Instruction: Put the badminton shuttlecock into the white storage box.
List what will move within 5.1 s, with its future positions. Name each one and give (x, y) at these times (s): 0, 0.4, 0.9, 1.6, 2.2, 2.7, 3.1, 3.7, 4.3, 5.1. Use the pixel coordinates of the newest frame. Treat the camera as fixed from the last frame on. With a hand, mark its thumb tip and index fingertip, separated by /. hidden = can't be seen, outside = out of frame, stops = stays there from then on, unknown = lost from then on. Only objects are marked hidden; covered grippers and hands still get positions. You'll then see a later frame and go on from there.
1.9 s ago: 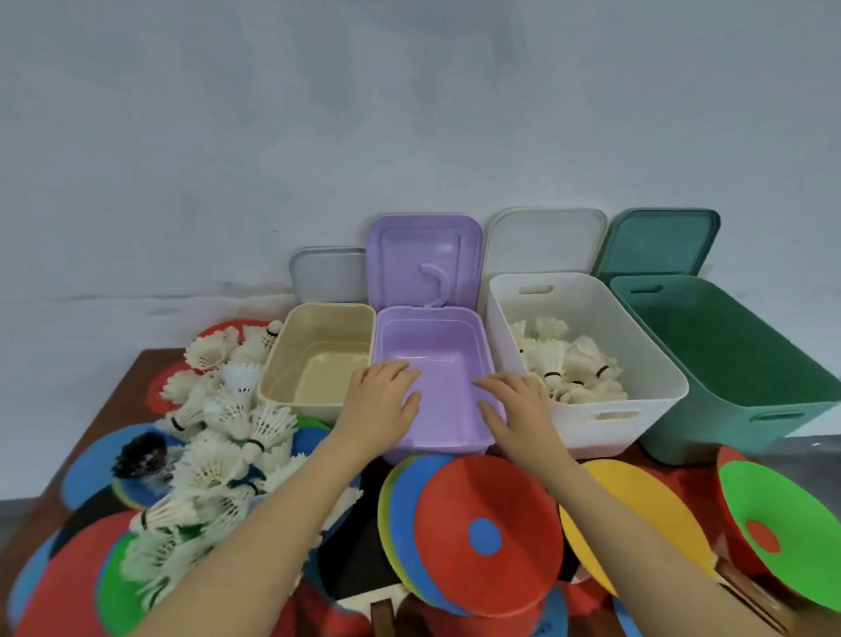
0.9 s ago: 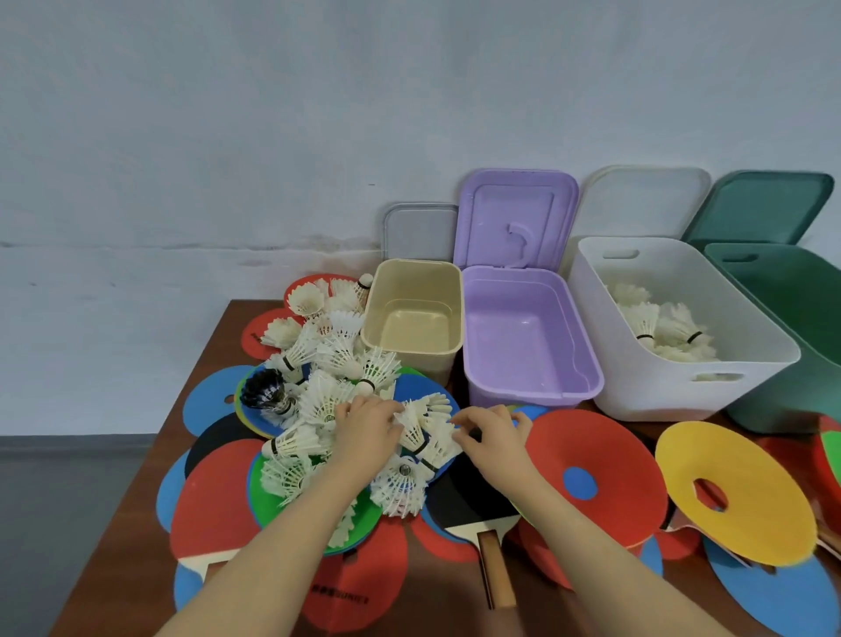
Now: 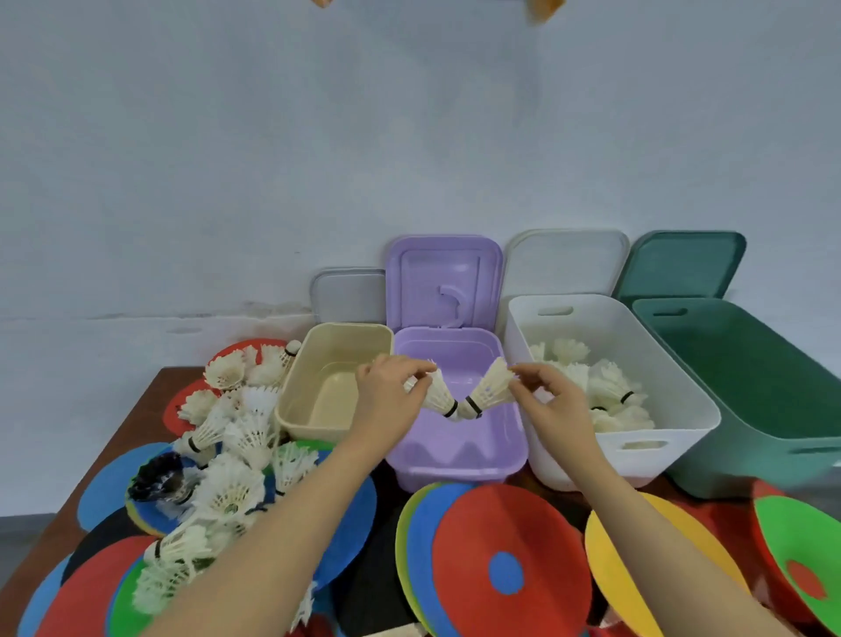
white feather shuttlecock: (438, 395) (565, 350) (585, 377) hidden hidden hidden hidden hidden hidden hidden
white feather shuttlecock: (488, 390) (608, 347) (617, 342) hidden hidden hidden hidden hidden hidden hidden
white feather shuttlecock: (301, 588) (301, 588) (301, 588) (301, 588) (301, 588) (296, 586) (320, 552) (505, 407) (562, 390) hidden
white feather shuttlecock: (290, 513) (290, 513) (290, 513) (290, 513) (290, 513) (271, 501) (288, 508) (556, 400) (650, 392) hidden
left hand: (424, 377)/(436, 368) (559, 332)/(565, 333) (568, 336)/(568, 315) (422, 391)/(422, 383) (269, 507)/(273, 478) (288, 552)/(304, 520) (299, 529)/(305, 531) (496, 380)/(495, 382) (581, 387)/(569, 397) (333, 387)/(339, 364)
right hand: (513, 386)/(508, 375) (630, 342)/(626, 331) (621, 345)/(618, 332) (496, 394)/(488, 385) (325, 502)/(329, 466) (349, 491)/(345, 492) (370, 494)/(367, 497) (574, 407)/(574, 406) (641, 397)/(633, 400) (404, 397)/(401, 390)

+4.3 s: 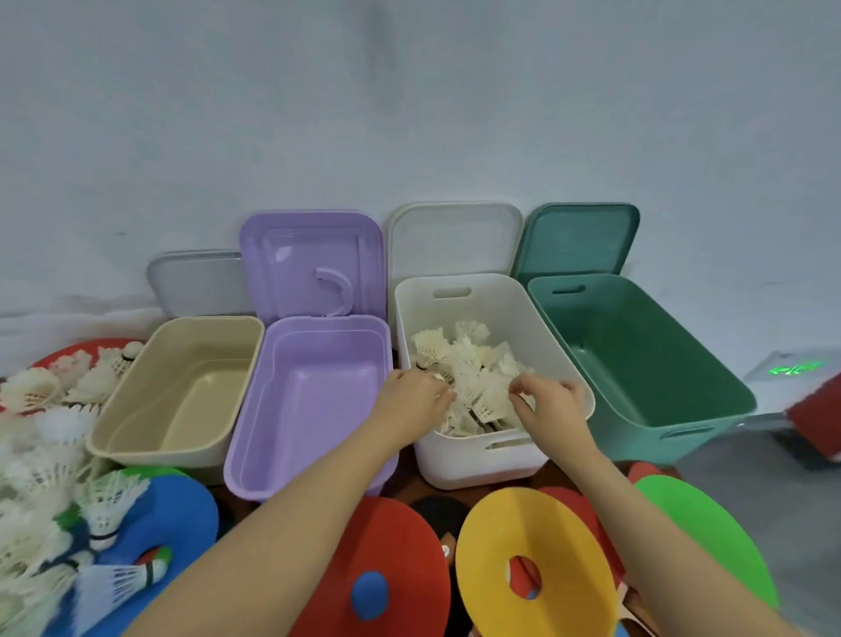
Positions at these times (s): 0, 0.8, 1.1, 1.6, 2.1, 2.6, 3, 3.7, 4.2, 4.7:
white feather shuttlecock: outside outside outside outside outside (14, 474) (251, 362) (457, 367) (453, 401) hidden
white feather shuttlecock: (108, 507) (108, 507) (108, 507) (108, 507) (118, 540) (140, 504) (334, 394) (513, 368) (495, 391) hidden
left hand: (452, 385)/(443, 396) (114, 419)/(146, 381) outside/(29, 448) outside/(11, 529) outside (21, 486)/(5, 439) (259, 379)/(243, 343) (463, 376)/(438, 340) (445, 395)/(440, 363) (294, 428)/(294, 408)
right hand: (516, 392)/(509, 395) (224, 419)/(231, 407) (108, 486)/(120, 455) (122, 506)/(115, 512) (101, 525)/(103, 521) (151, 488)/(143, 472) (353, 379)/(347, 364) (527, 352)/(523, 341) (492, 395)/(487, 396) (368, 407)/(364, 400)

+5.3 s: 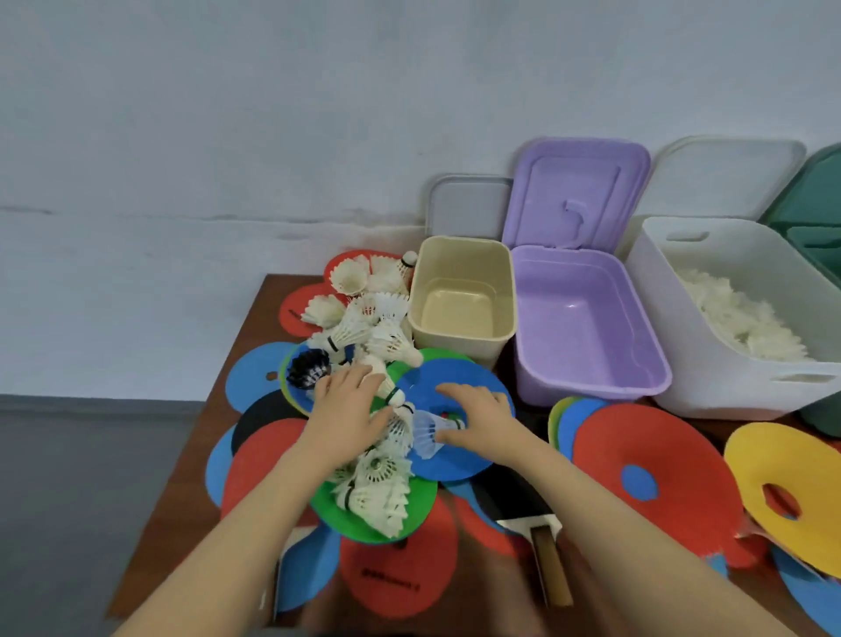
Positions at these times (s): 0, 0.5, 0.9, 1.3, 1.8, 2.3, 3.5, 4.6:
white feather shuttlecock: (398, 427) (393, 431) (420, 398) (549, 316) (732, 251) (708, 249) hidden hidden
translucent plastic shuttlecock: (432, 432) (450, 427) (478, 396) (606, 322) (790, 269) hidden hidden hidden
white feather shuttlecock: (381, 381) (381, 381) (381, 381) (381, 381) (381, 381) (381, 381) (381, 381) (447, 331)
white feather shuttlecock bunch: (393, 344) (393, 344) (393, 344) (393, 344) (393, 344) (393, 344) (393, 344) (507, 327)
left hand: (395, 400)/(388, 367) (398, 416)/(402, 398) (418, 371)/(417, 372) (546, 286)/(542, 290) (730, 231)/(721, 238) (683, 261)/(684, 245) (376, 360)/(375, 336) (439, 327)/(445, 307)
right hand: (434, 428)/(436, 381) (439, 421)/(447, 397) (467, 395)/(478, 372) (609, 319)/(618, 305) (789, 258)/(799, 250) (757, 254)/(764, 245) (417, 354)/(422, 321) (543, 335)/(528, 318)

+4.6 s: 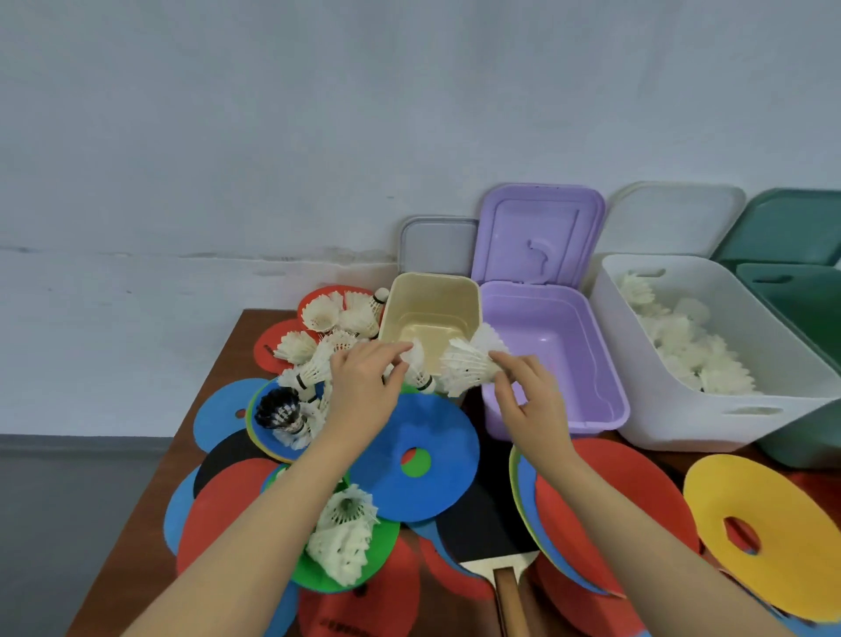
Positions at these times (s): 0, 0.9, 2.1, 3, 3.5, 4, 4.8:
white feather shuttlecock: (414, 366) (709, 345) hidden hidden hidden hidden hidden
white feather shuttlecock bunch: (470, 363) (751, 336) hidden hidden hidden hidden hidden
white feather shuttlecock: (339, 552) (339, 552) (339, 552) (339, 552) (339, 552) (336, 553) (582, 393)
white feather shuttlecock: (350, 507) (350, 507) (350, 507) (350, 507) (366, 508) (368, 519) (628, 383)
left hand: (403, 364)/(410, 345) (694, 347)/(693, 324) (442, 373)/(440, 346) (330, 458)/(337, 425) (324, 464)/(330, 441) (329, 526)/(337, 520) (583, 361)/(578, 362)
right hand: (502, 372)/(490, 355) (767, 350)/(757, 333) (513, 384)/(505, 366) (371, 472)/(369, 478) (381, 472)/(377, 480) (384, 487)/(381, 500) (671, 373)/(669, 373)

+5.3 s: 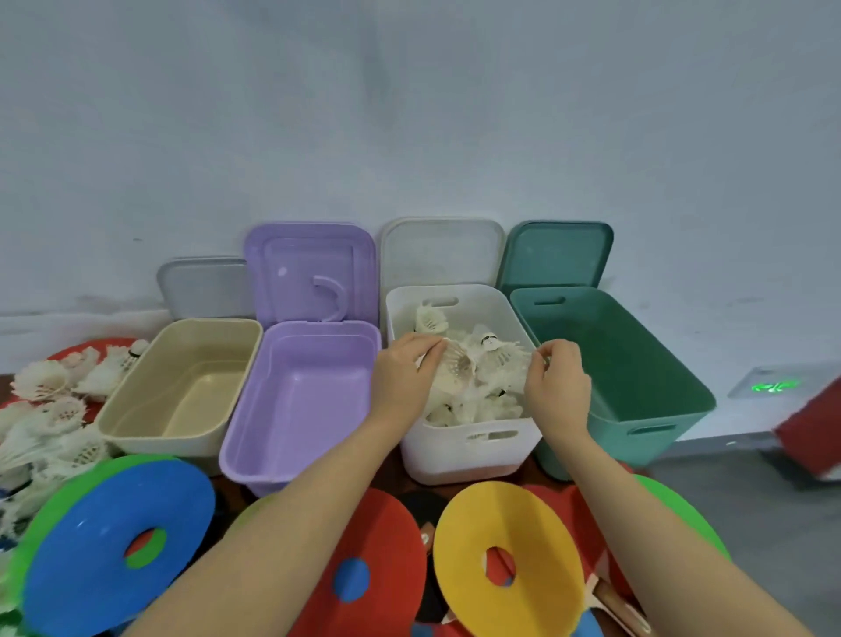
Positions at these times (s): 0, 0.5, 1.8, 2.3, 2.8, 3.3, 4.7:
white feather shuttlecock: (449, 368) (466, 391) hidden hidden hidden hidden hidden
white feather shuttlecock: (499, 360) (509, 377) hidden hidden hidden hidden hidden
white feather shuttlecock: outside outside outside outside outside outside (434, 291)
white feather shuttlecock: outside outside outside outside outside outside (468, 309)
left hand: (441, 344)/(446, 342) (455, 372)/(452, 380) (121, 450)/(141, 426) outside outside outside (431, 299)/(437, 271)
right hand: (540, 353)/(536, 358) (502, 381)/(494, 360) (202, 436)/(207, 413) outside outside outside (489, 286)/(489, 290)

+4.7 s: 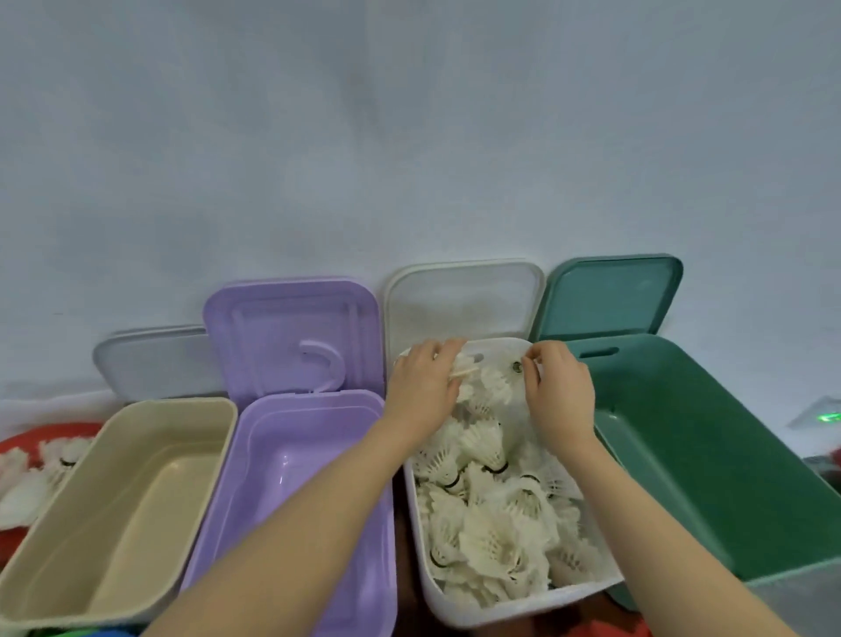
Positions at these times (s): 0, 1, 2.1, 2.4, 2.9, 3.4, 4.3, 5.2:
white feather shuttlecock: hidden hidden outside outside outside outside (470, 383) (414, 425)
white feather shuttlecock: outside outside outside outside outside (54, 613) (509, 382) (460, 446)
left hand: (454, 376)/(460, 337) (194, 455)/(214, 415) outside outside outside outside/(21, 550) (459, 384)/(461, 368) (118, 489)/(148, 458)
right hand: (530, 357)/(530, 361) (301, 442)/(301, 423) outside outside outside (64, 615)/(129, 551) (495, 386)/(510, 364) (236, 461)/(251, 440)

